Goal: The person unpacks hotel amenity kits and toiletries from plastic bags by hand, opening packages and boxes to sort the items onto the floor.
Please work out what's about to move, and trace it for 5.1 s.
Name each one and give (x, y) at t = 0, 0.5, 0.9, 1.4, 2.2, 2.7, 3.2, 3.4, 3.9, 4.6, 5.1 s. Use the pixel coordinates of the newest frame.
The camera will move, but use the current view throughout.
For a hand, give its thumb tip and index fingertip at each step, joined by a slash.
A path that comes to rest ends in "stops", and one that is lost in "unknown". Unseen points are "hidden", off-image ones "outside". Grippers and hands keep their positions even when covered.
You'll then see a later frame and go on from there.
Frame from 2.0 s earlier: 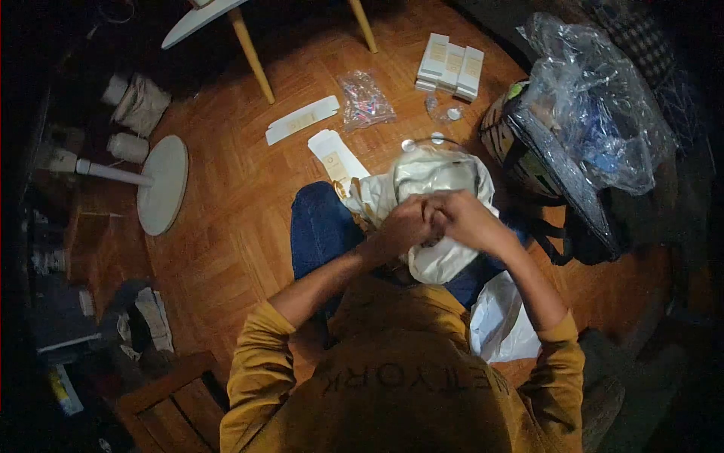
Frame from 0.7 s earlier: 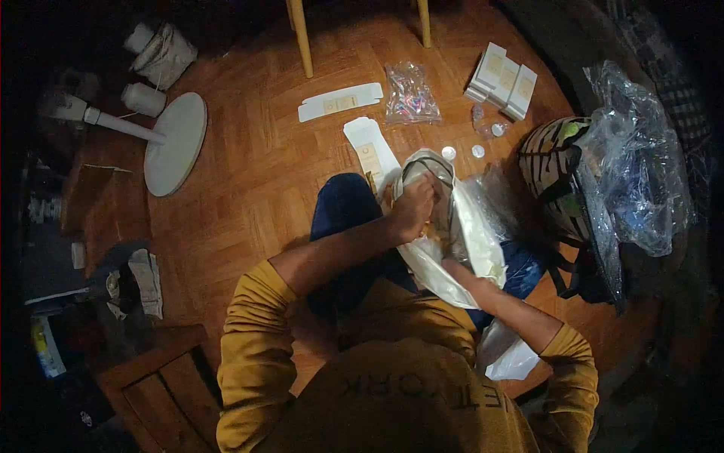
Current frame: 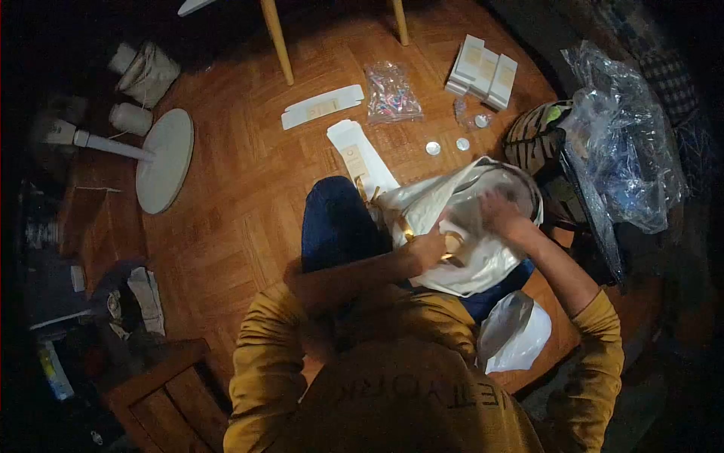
cream plastic shopping bag: (462, 229) (441, 231) (442, 237) (433, 245) (442, 239) (436, 243) (434, 242) (435, 243) (438, 241) (450, 238) (448, 253)
translucent drawstring bag: (486, 215) (464, 216) (440, 229) (425, 232) (462, 224) (436, 229) (429, 225) (438, 225) (443, 235) (463, 238) (465, 243)
left hand: (429, 255)/(427, 252) (412, 260)/(417, 249) (396, 266)/(397, 256) (392, 266)/(388, 259) (433, 234)/(441, 221) (409, 257)/(408, 247) (414, 253)/(408, 241) (402, 263)/(398, 248) (403, 259)/(403, 253) (428, 242)/(424, 232) (482, 155)/(462, 125)
right hand: (476, 219)/(475, 210) (414, 232)/(412, 224) (448, 247)/(446, 237) (411, 241)/(413, 235) (406, 234)/(403, 225) (403, 224)/(403, 223) (420, 228)/(419, 223) (429, 229)/(427, 223) (440, 231)/(437, 224) (483, 233)/(479, 220) (502, 123)/(496, 105)

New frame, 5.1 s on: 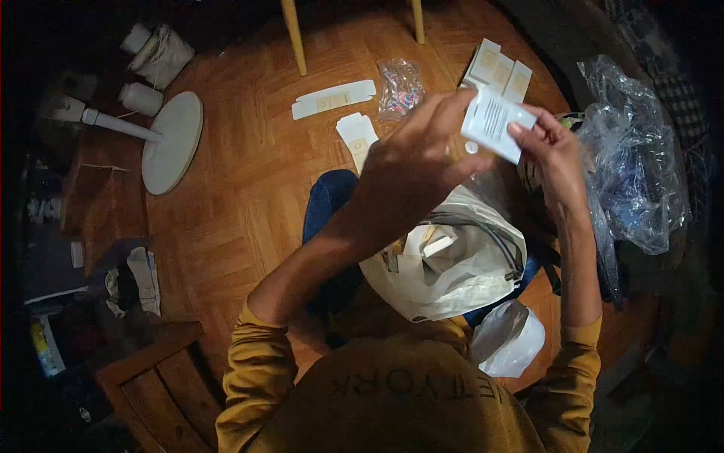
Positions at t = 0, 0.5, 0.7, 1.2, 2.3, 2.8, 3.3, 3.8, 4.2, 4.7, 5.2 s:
cream plastic shopping bag: (447, 258) (445, 228) (437, 242) (454, 260) (452, 262) (451, 260) (474, 269) (459, 244) (458, 227) (451, 264) (446, 252)
translucent drawstring bag: (464, 249) (447, 207) (435, 226) (456, 241) (447, 246) (444, 250) (475, 257) (476, 222) (477, 208) (463, 270) (476, 269)
small white sachet: (497, 122) (454, 143) stops
white guest kit box: hidden hidden hidden hidden hidden hidden hidden (422, 132) (372, 121) (374, 102) (346, 95)
left hand: (488, 163)/(471, 131) (396, 213)/(409, 163) (374, 219)/(395, 170) (385, 247)/(417, 193) (377, 250)/(420, 194) (382, 248)/(419, 190) (418, 252)/(457, 193) (421, 147)/(428, 139) (355, 110)/(374, 99) (375, 78)/(416, 89) (351, 73)/(376, 77)
right hand: (511, 132)/(508, 113) (393, 222)/(399, 215) (426, 277)/(419, 269) (386, 233)/(389, 224) (403, 236)/(405, 230) (423, 235)/(416, 227) (495, 257)/(495, 242) (474, 259)/(470, 252) (455, 246)/(450, 239) (432, 194)/(433, 150) (446, 262)/(447, 245)

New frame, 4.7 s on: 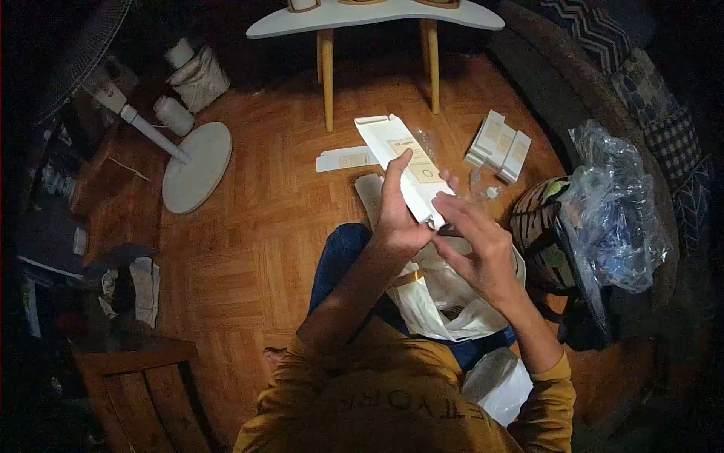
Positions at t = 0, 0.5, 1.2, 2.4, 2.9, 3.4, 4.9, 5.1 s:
cream plastic shopping bag: (452, 292) (445, 296) (428, 316) stops
translucent drawstring bag: (462, 297) (471, 310) (443, 329) stops
white guest kit box: (405, 170) (377, 159) (421, 200) (416, 206) (437, 215) (418, 241) (378, 160) (389, 162)
left hand: (407, 152)/(434, 162) (384, 142)/(401, 147) (427, 183)/(443, 193) (419, 191)/(433, 194) (435, 252)/(438, 206) (423, 265)/(435, 252) (366, 164)/(362, 131) (372, 170)/(366, 127)
right hand: (441, 241)/(445, 208) (446, 303)/(448, 291) (460, 204)/(462, 201) (443, 247)/(442, 244) (477, 212)/(469, 198) (462, 212)/(464, 195) (468, 222)/(464, 221) (474, 207)/(467, 209)

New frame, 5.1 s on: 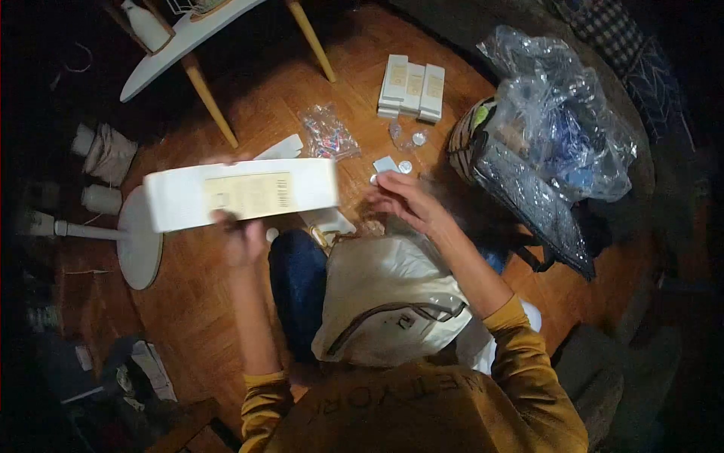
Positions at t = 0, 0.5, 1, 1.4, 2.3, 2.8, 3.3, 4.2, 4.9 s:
white guest kit box: (242, 194) (254, 221) (289, 153) (296, 156) (258, 218) (260, 206) (269, 202) (234, 256) (234, 256)
small round white soap: (271, 234) (271, 234) (271, 234) (271, 234) hidden hidden hidden (272, 228) (400, 166)
small white packet: hidden hidden hidden hidden hidden hidden (356, 195) (389, 185) (389, 185)
left hand: (216, 222)/(211, 165) (340, 271)/(309, 192) (349, 161)/(325, 133) (311, 153)/(309, 143) (326, 267)/(298, 196) (298, 234)/(280, 180) (293, 214)/(272, 173) (278, 228)/(272, 222) (374, 294)/(378, 256)
right hand: (381, 178)/(376, 183) (378, 236)/(370, 227) (395, 198)/(384, 186) (378, 189)/(377, 175) (336, 236)/(319, 226) (350, 206)/(325, 211) (331, 199)/(317, 193) (398, 207)/(391, 200) (403, 168)/(400, 166)

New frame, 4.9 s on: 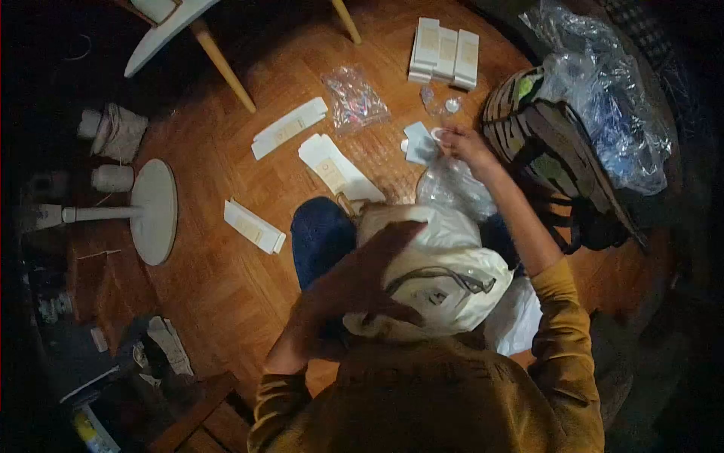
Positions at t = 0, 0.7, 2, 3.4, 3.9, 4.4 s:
cream plastic shopping bag: (430, 270) (432, 284) (440, 271) (415, 201) (425, 203) (425, 203)
translucent drawstring bag: (439, 285) (438, 280) (446, 252) hidden hidden hidden
small round white soap: (438, 134) (443, 169) (443, 169) hidden hidden hidden
left hand: (416, 275)/(422, 233) (417, 247)/(411, 227) (430, 240)/(443, 215) (319, 171)/(315, 180) (444, 215)/(434, 194) (339, 223)/(332, 229)
right hand: (441, 136)/(438, 133) (465, 303)/(461, 291) (424, 238)/(424, 212) (452, 216)/(454, 197) (474, 187)/(472, 180) (476, 189)/(455, 182)

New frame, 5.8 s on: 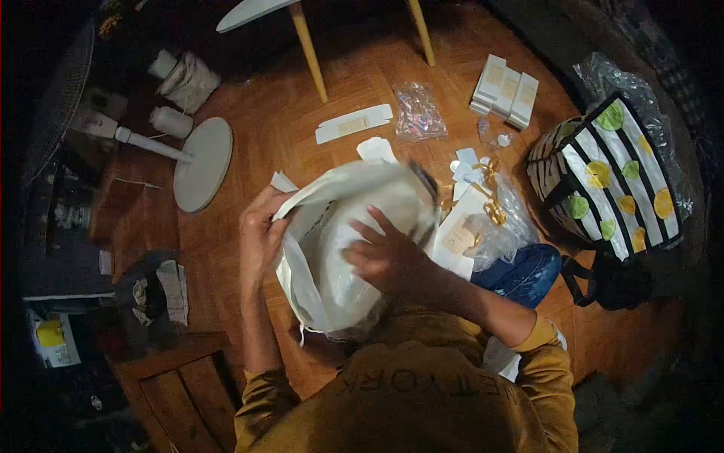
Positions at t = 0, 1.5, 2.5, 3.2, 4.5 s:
cream plastic shopping bag: (353, 249) (325, 265) (453, 253) (429, 234) (429, 234)
translucent drawstring bag: (421, 187) (540, 280) (527, 262) (479, 249) (488, 206)
left hand: (295, 214)/(298, 200) (346, 264)/(325, 228) (493, 273)/(492, 240) (417, 305)/(427, 270) (478, 171)/(467, 199)
right hand: (367, 265)/(353, 256) (652, 226)/(653, 213) (459, 337)/(441, 320) (498, 275)/(504, 272) (447, 215)/(444, 197)

